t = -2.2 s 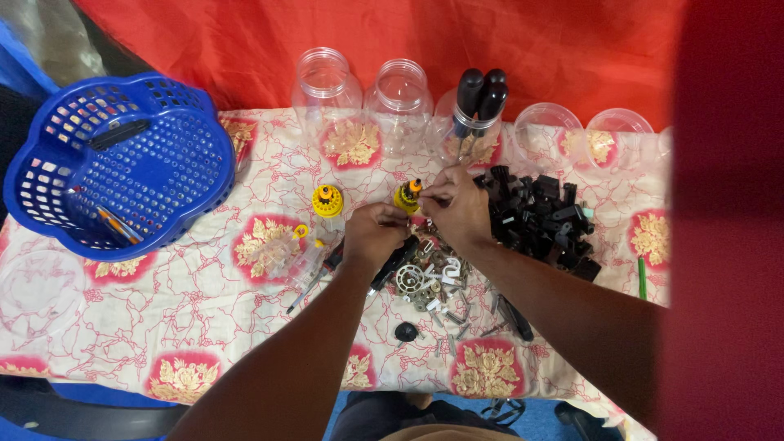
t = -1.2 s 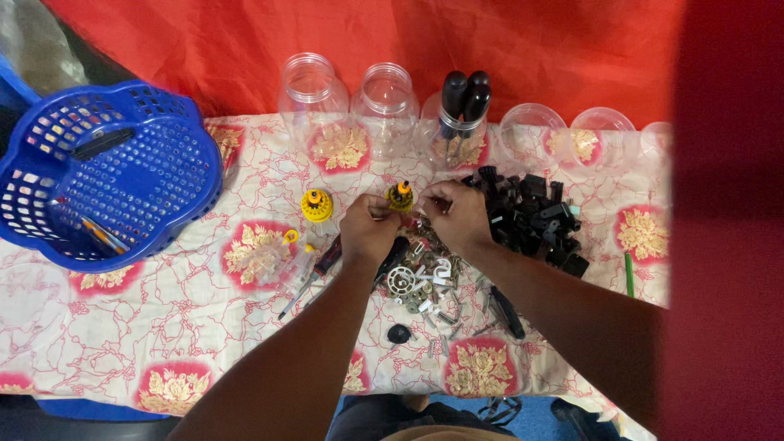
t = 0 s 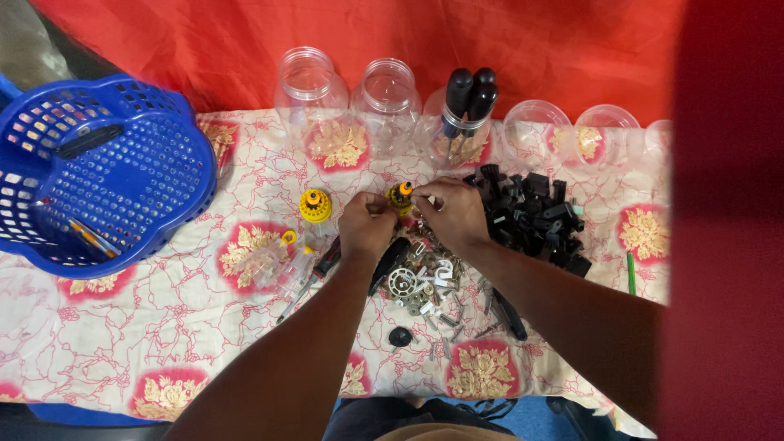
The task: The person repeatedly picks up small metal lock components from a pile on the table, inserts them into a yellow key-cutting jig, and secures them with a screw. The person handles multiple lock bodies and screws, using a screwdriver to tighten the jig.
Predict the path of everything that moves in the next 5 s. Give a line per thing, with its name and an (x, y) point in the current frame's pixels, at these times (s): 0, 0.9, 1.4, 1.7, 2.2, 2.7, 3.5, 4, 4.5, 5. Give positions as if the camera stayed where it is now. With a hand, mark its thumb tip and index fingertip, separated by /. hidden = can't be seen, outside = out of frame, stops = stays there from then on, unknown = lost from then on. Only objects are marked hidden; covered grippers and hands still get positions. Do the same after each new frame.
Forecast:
small metal screwdriver bit: hidden hidden hidden hidden hidden hidden hidden hidden (440, 275) (430, 226)
left hand: (393, 210)/(384, 204) (384, 221)/(377, 191) (389, 227)/(369, 193) (410, 261)/(400, 233) (448, 336)/(446, 304) (448, 391)/(446, 354) (436, 370)/(429, 338) (430, 359)/(420, 334) (435, 291)/(432, 278) (422, 232)/(424, 225)
right hand: (418, 200)/(416, 192) (424, 221)/(425, 184) (443, 219)/(438, 218) (454, 247)/(448, 245) (486, 290)/(471, 275) (469, 322)/(462, 305) (464, 322)/(468, 311) (460, 325)/(469, 319) (454, 272)/(450, 264) (439, 230)/(442, 207)

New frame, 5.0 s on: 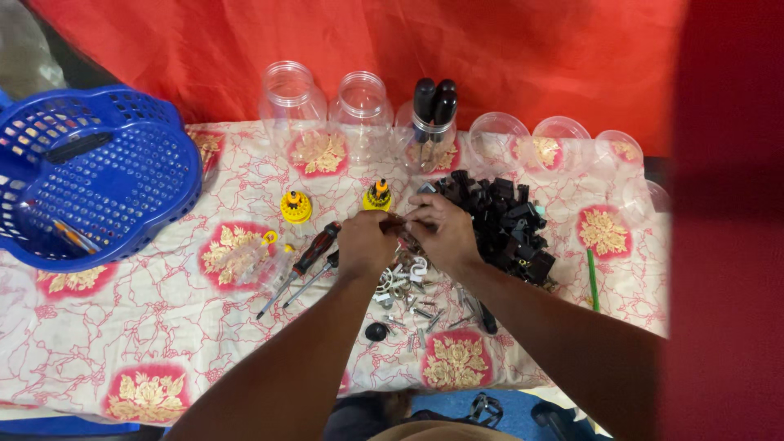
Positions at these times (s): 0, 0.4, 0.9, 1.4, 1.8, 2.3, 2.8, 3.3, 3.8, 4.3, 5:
small metal screwdriver bit: (402, 222) (396, 210) (389, 197) (387, 196) (389, 198) hidden hidden hidden hidden hidden hidden
left hand: (394, 228)/(397, 222) (393, 217)/(389, 211) (381, 208)/(362, 205) (379, 206)/(362, 205) (376, 204)/(359, 198) (380, 217)/(358, 189) (382, 219)/(358, 187) (380, 240)/(356, 192) (396, 310)/(375, 259) (390, 341)/(354, 299) (307, 295)/(281, 276)
right hand: (410, 225)/(413, 204) (401, 215)/(400, 206) (391, 200)/(392, 192) (388, 200)/(391, 192) (389, 206)/(392, 194) (393, 213)/(394, 182) (399, 214)/(399, 182) (404, 239)/(406, 208) (433, 290)/(427, 277) (428, 339)/(424, 324) (397, 328)/(402, 305)

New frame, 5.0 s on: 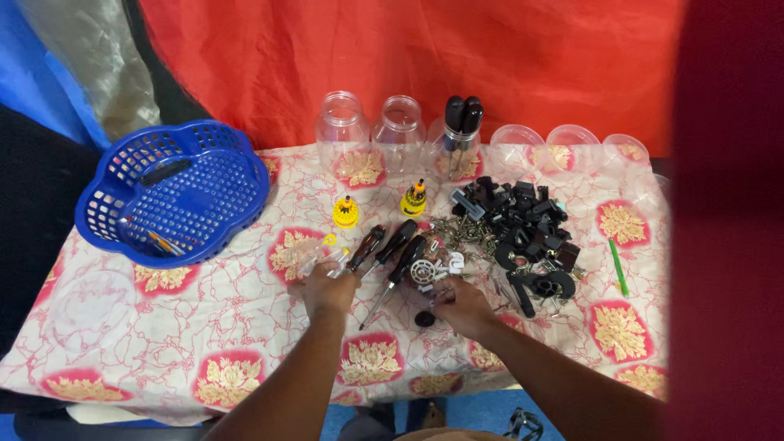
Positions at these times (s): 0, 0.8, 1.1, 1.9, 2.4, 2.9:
clear plastic cover with yellow ring: (317, 255) (368, 229) (391, 208) (435, 220) (440, 220) (433, 195)
left hand: (357, 281)/(333, 267) (386, 242)/(356, 239) (417, 218)/(399, 194) (452, 248)/(432, 226) (448, 249)/(428, 227) (429, 221)/(418, 196)
right hand: (436, 311)/(438, 293) (433, 312)/(434, 299) (438, 312)/(431, 310) (445, 223)/(438, 203) (450, 224)/(448, 203) (440, 195)/(438, 172)

